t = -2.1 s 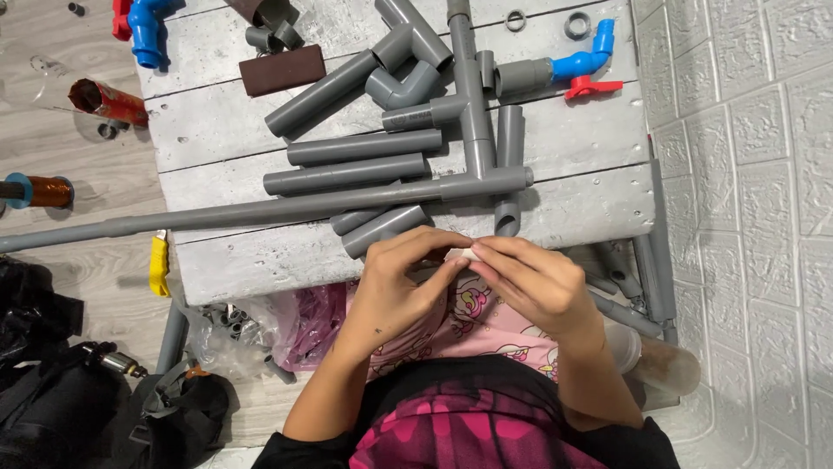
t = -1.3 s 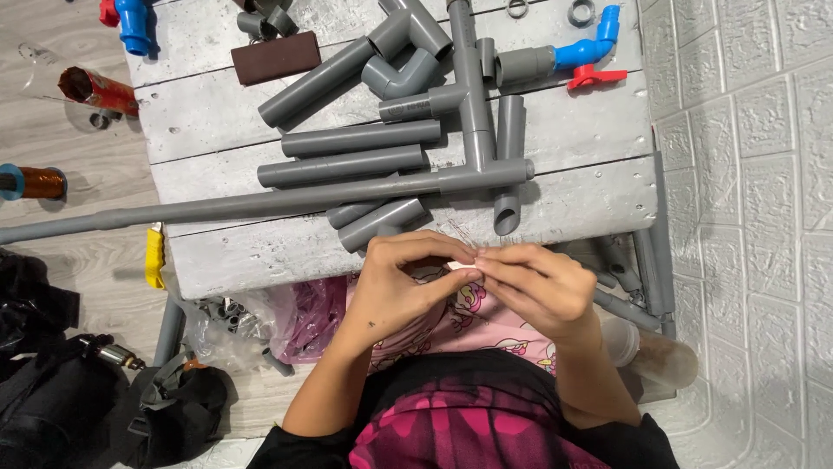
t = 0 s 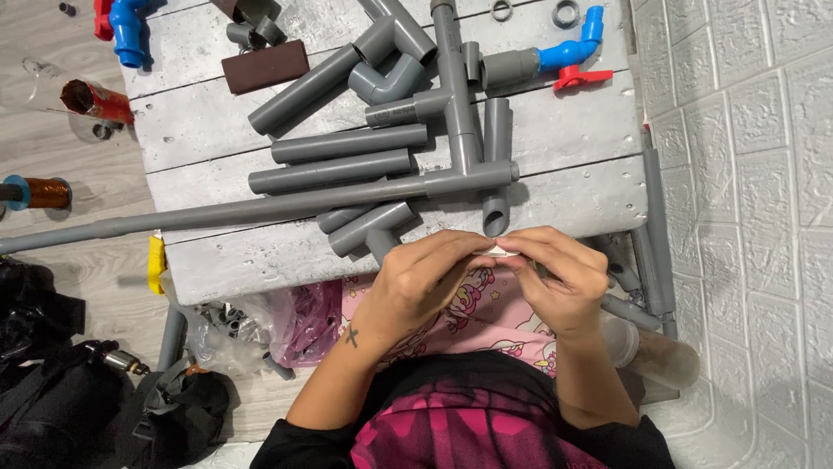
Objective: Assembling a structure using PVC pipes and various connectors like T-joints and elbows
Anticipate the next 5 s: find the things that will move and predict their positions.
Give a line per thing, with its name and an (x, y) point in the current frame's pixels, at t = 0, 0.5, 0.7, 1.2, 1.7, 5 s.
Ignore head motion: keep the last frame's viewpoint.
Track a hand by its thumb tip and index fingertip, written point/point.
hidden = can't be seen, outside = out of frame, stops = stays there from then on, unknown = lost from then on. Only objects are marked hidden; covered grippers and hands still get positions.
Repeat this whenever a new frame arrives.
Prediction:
small white paper cone: (496, 251) (540, 180) (531, 174) (521, 171) hidden hidden
left hand: (486, 254)/(495, 244) (453, 204)/(454, 178) (440, 199)/(425, 161) stops
right hand: (495, 247)/(497, 244) (556, 177)/(551, 171) (542, 169)/(538, 167) (533, 170)/(525, 149) (556, 205)/(573, 152) (531, 175)/(517, 160)

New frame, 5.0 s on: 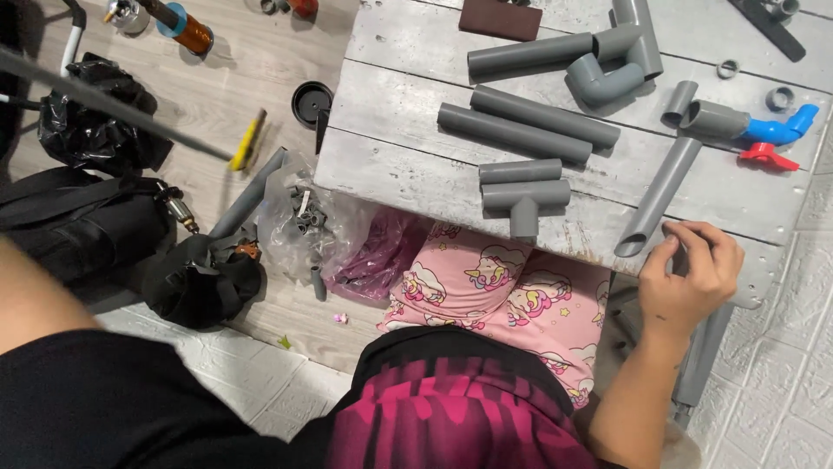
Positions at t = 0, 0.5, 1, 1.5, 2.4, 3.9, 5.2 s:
long gray PVC pipe: hidden hidden hidden (85, 31) outside outside (820, 186)
medium gray PVC pipe: hidden hidden hidden (229, 103) (235, 76) (636, 234) (693, 281)
short gray PVC pipe: hidden hidden hidden (277, 127) (293, 118) hidden hidden
smartphone: (321, 130) (321, 130) (321, 130) (321, 130) (321, 130) (321, 130) (347, 135)
right hand: (672, 243)/(669, 225) (681, 241)/(677, 221) (684, 238)/(683, 218) (682, 246)/(680, 227) (692, 252)/(694, 234) (607, 285)/(618, 267) (643, 313)/(656, 287)

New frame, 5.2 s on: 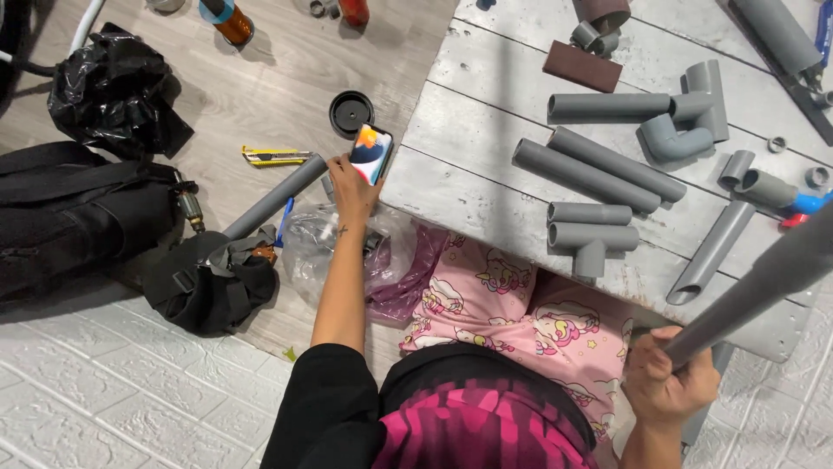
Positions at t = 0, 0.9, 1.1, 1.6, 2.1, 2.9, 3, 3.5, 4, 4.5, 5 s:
long gray PVC pipe: (797, 258) (798, 197) (801, 161) (403, 53) (513, 118) (392, 230) (386, 235) (384, 281) (423, 222) (394, 212) (603, 104)
gray PVC double T-joint assembly: hidden hidden hidden outside outside outside outside (370, 30) outside (308, 58) outside
medium gray PVC pipe: (703, 334) (683, 339) (709, 363) (543, 342) (578, 354) (568, 367) (566, 365) (602, 446) (647, 418) (682, 389) (653, 375)
short gray PVC pipe: hidden hidden hidden hidden hidden hidden hidden hidden hidden (645, 467) outside
smartphone: (370, 154) (349, 109) stops
left hand: (378, 181)/(349, 154) (353, 124)/(320, 102) (287, 91)/(283, 90) (367, 43)/outside outside (344, 167)/(334, 230) (345, 166)/(331, 236) (357, 302)/(347, 279) (420, 157)/(402, 239) (390, 171)/(406, 207) (516, 193)/(505, 200)
right hand: (653, 357)/(659, 333) (646, 356)/(649, 340) (666, 394)/(681, 376) (553, 384)/(544, 370) (549, 393)/(571, 407) (563, 371)/(556, 373) (558, 361)/(556, 364) (512, 426)/(511, 428) (528, 373)/(546, 349) (666, 386)/(667, 340) (650, 367)/(657, 327)

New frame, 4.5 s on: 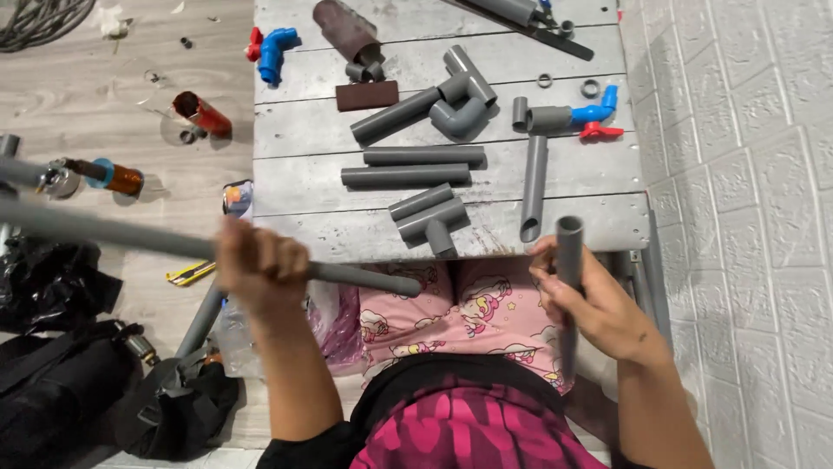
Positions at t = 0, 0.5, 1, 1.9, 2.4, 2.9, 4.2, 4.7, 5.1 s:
long gray PVC pipe: (182, 245) (342, 111) (386, 116) (411, 23) (411, 23) (411, 23) (391, 46) outside outside
gray PVC double T-joint assembly: (16, 172) outside (511, 22) outside outside outside outside outside outside
medium gray PVC pipe: (569, 287) (570, 290) (685, 173) outside outside outside (502, 95) stops
short gray PVC pipe: (568, 367) (586, 385) (583, 256) outside outside outside (359, 43) stops
left hand: (219, 225)/(239, 245) (361, 199)/(363, 210) (398, 130)/(367, 134) outside outside (300, 27)/(263, 48) (447, 85)/(433, 59) (435, 51)/(416, 40) (438, 15)/(422, 31)
right hand: (548, 290)/(531, 253) (556, 285)/(546, 250) (689, 173)/(688, 147) outside outside outside (528, 55)/(512, 26) (515, 29)/outside (536, 80)/(555, 51)

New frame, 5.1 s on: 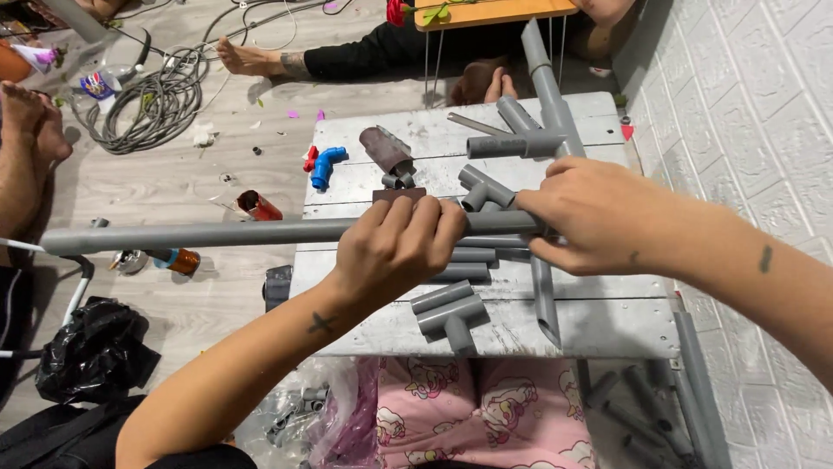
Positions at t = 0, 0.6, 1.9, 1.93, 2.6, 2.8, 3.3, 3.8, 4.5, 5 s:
long gray PVC pipe: (293, 232) (330, 244) (430, 215) (430, 213) (437, 211) stops
gray PVC double T-joint assembly: (562, 146) (606, 98) (572, 256) (572, 256) (561, 261) (562, 260) (470, 279) (538, 322) (434, 317) (450, 359)
gray PVC pipe with slanted tip: (539, 63) hidden (464, 179) (464, 179) (458, 192) (461, 176) (464, 172) (651, 312) (592, 226) (634, 359)
left hand: (443, 199)/(429, 208) (420, 230)/(414, 225) (491, 216)/(500, 206) (494, 217)/(510, 204) (470, 213)/(475, 190) (471, 223)/(485, 192) (487, 242)/(495, 214) (558, 335)/(573, 288) (431, 339)/(446, 291) (385, 336)/(400, 345)
right hand: (537, 240)/(553, 218) (605, 149)/(613, 168) (671, 268)/(660, 298) (672, 269)/(661, 299) (649, 264)/(642, 293) (645, 262)/(639, 290) (520, 298)/(527, 247) (492, 328)/(496, 331) (459, 332)/(498, 346) (487, 412)/(503, 397)

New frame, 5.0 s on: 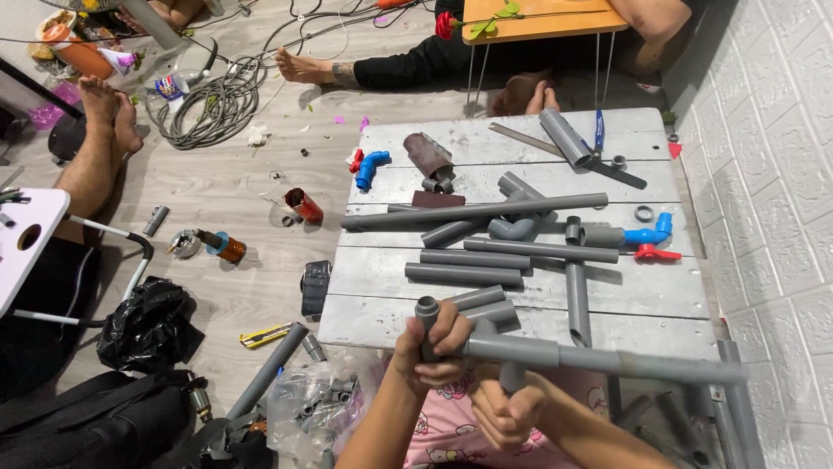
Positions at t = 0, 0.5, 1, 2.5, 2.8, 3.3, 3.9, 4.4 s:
gray PVC double T-joint assembly: (479, 348) (486, 384) (426, 364) (433, 369) (432, 365) (340, 323) (389, 317) (378, 296)
gray PVC pipe with slanted tip: (670, 370) (701, 422) (615, 354) (480, 441) (484, 432) (501, 384) (541, 340) (538, 335)
left hand: (416, 326)/(430, 338) (461, 376)/(447, 384) (372, 359)/(377, 367) (453, 392)/(430, 403) (465, 363)/(439, 389) (339, 294)/(339, 320) (401, 313)/(393, 299) (384, 288)/(362, 272)
right hand: (512, 414)/(529, 404) (494, 428)/(505, 444) (565, 394)/(558, 318) outside/(463, 460) (480, 434)/(477, 435) (512, 400)/(506, 372) (538, 357)/(546, 322) (540, 356)/(540, 332)

